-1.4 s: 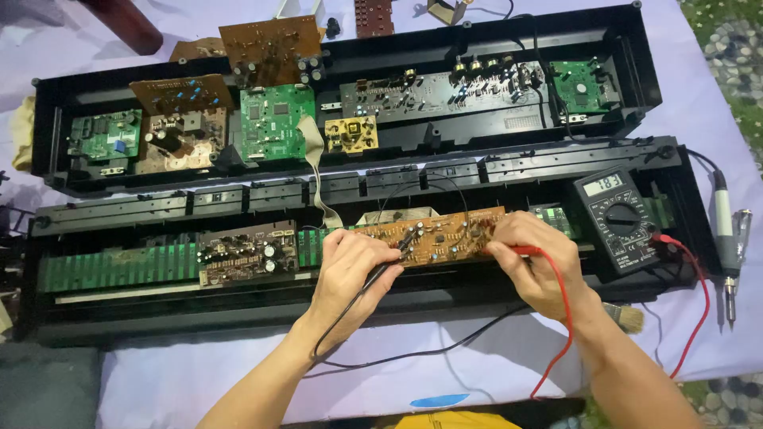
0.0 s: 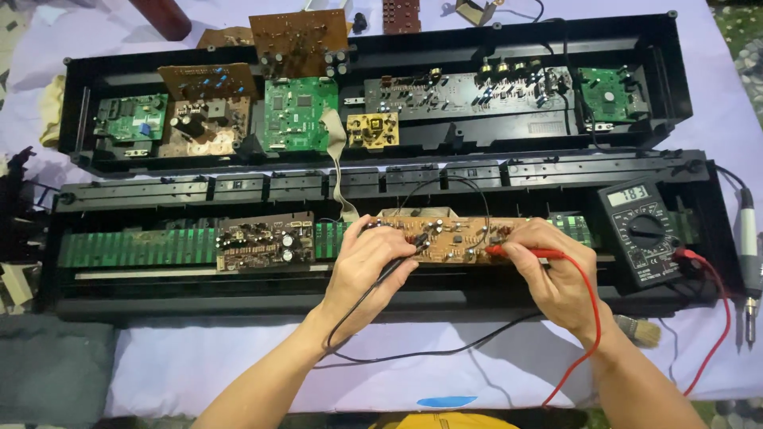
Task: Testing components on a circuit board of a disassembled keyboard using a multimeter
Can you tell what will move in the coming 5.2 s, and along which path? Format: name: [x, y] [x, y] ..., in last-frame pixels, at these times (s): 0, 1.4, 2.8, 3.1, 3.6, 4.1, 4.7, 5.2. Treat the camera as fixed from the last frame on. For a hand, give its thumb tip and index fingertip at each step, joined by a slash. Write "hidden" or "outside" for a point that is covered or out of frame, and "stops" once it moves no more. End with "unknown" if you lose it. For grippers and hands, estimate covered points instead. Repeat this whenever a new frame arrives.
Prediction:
red multimeter probe: [525, 251] [499, 258] [500, 267] stops
black multimeter probe: [403, 256] [399, 271] [391, 281] [384, 277] [387, 280] [390, 282] [378, 274] [376, 274]
left hand: [416, 261]/[414, 252] [419, 273]/[414, 265] [416, 278]/[407, 274] [409, 270]/[401, 275] [411, 273]/[403, 280] [417, 275]/[405, 278] [407, 267]/[398, 263] [407, 266]/[397, 266]
right hand: [509, 241]/[506, 253] [491, 257]/[482, 255] [490, 264]/[481, 266] [487, 265]/[479, 266] stops

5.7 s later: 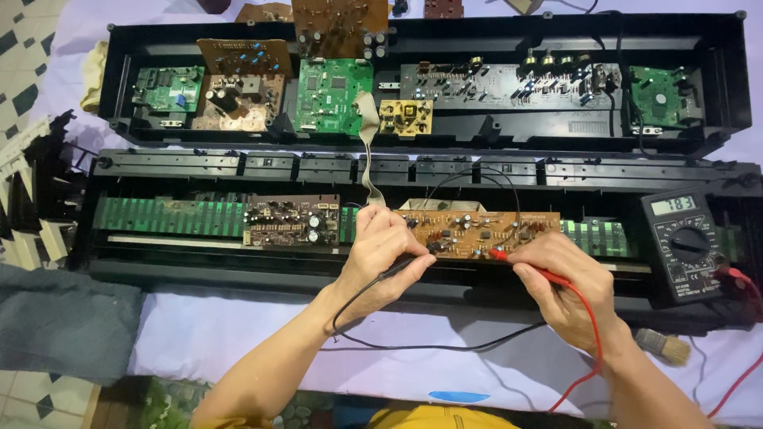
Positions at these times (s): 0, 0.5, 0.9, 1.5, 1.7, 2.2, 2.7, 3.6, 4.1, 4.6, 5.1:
red multimeter probe: [527, 266] [501, 277] [496, 274] [500, 270] [501, 271] [480, 276] [479, 276] [474, 272] [495, 272] [491, 274] [488, 272]
black multimeter probe: [403, 262] [402, 262] [401, 263] [393, 260] stops
left hand: [435, 256]/[425, 259] [434, 255]/[424, 257] [434, 257]/[426, 259] [425, 250]/[416, 257] [417, 246]/[408, 255] [416, 246]/[402, 257] [419, 243]/[410, 254] stops
right hand: [518, 262]/[505, 261] [491, 278]/[481, 268] [485, 278]/[476, 264] [493, 274]/[483, 263] [495, 274]/[485, 263] [472, 282]/[463, 271] [468, 280]/[459, 268] [463, 276]/[457, 263] [490, 272]/[478, 267] [485, 277]/[473, 267] [483, 277]/[473, 267]

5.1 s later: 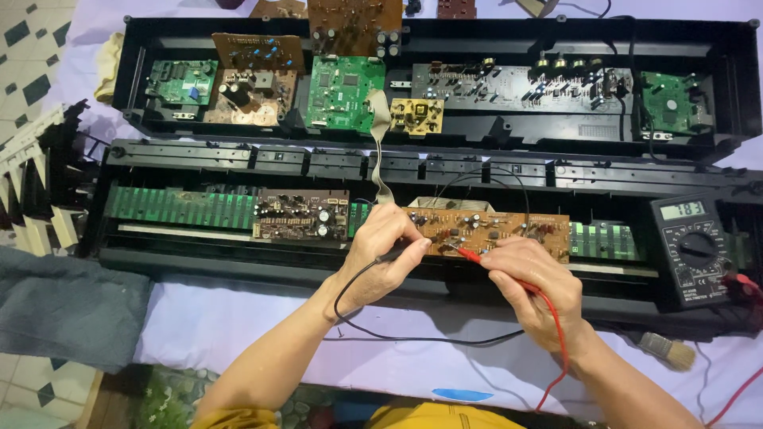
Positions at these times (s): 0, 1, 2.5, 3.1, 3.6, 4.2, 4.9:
red multimeter probe: [497, 269] [498, 270] [503, 270] [498, 270] [499, 270] [513, 258] [514, 256]
right hand: [492, 274]/[482, 264] [493, 275]/[481, 267] [502, 274]/[491, 269] [496, 275]/[486, 268] [497, 275]/[486, 268] [512, 258]/[502, 252] [506, 258]/[499, 249]

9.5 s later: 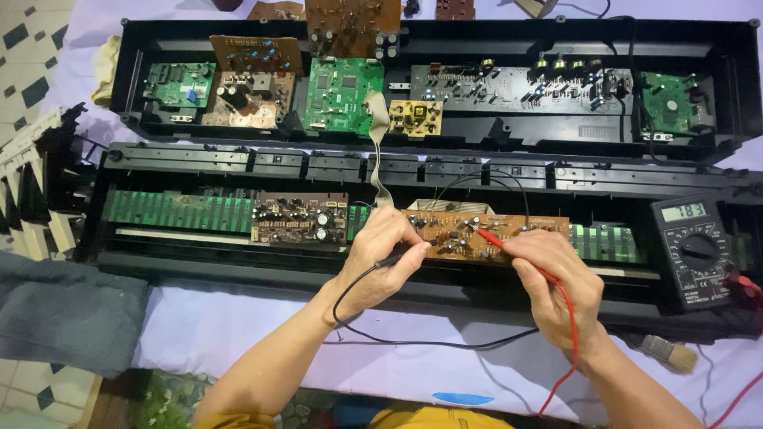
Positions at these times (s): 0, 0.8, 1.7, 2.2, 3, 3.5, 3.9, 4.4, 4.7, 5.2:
red multimeter probe: [516, 255] [516, 259] [510, 259] [510, 260] [509, 260] [509, 259] [509, 259] [512, 256] [546, 245] [541, 243]
black multimeter probe: [398, 254] [399, 254] [407, 247] [404, 247] [407, 254] [407, 255] [409, 256] [409, 261] [403, 252] [401, 234]
left hand: [430, 242]/[419, 251] [430, 243]/[419, 251] [432, 238]/[424, 242] [427, 238]/[419, 243] [430, 245]/[420, 256] [428, 242]/[420, 254] [431, 244]/[422, 253] [433, 248]/[423, 258] [421, 240]/[410, 253] [420, 228]/[410, 227]
right hand: [520, 259]/[507, 247] [519, 261]/[505, 251] [511, 262]/[496, 250] [510, 263]/[496, 251] [509, 264]/[497, 252] [509, 263]/[496, 251] [509, 262]/[497, 250] [510, 259]/[501, 248] [553, 249]/[540, 239] [546, 247]/[538, 238]

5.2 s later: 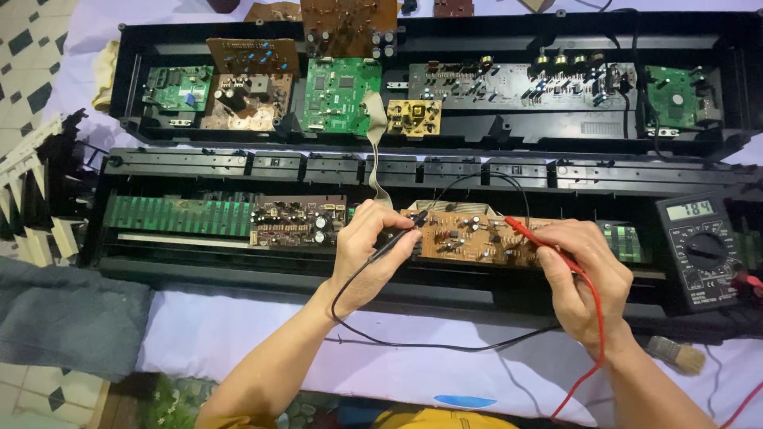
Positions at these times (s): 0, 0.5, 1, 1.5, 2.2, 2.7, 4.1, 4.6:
red multimeter probe: [541, 244] [539, 243] [566, 248] [566, 252] [562, 251] [553, 246] [550, 244] [533, 247]
left hand: [417, 231]/[408, 230] [415, 229]/[407, 231] [412, 230]/[405, 236] [417, 238]/[407, 246] [417, 239]/[408, 246] [417, 238]/[407, 247] [416, 239]/[408, 244] [419, 238]/[414, 238]
right hand: [546, 249]/[538, 240] [542, 246]/[539, 237] [585, 243]/[565, 243] [585, 241]/[563, 250] [573, 241]/[557, 250] [563, 241]/[548, 241] [556, 242]/[547, 244] [529, 252]/[523, 245]

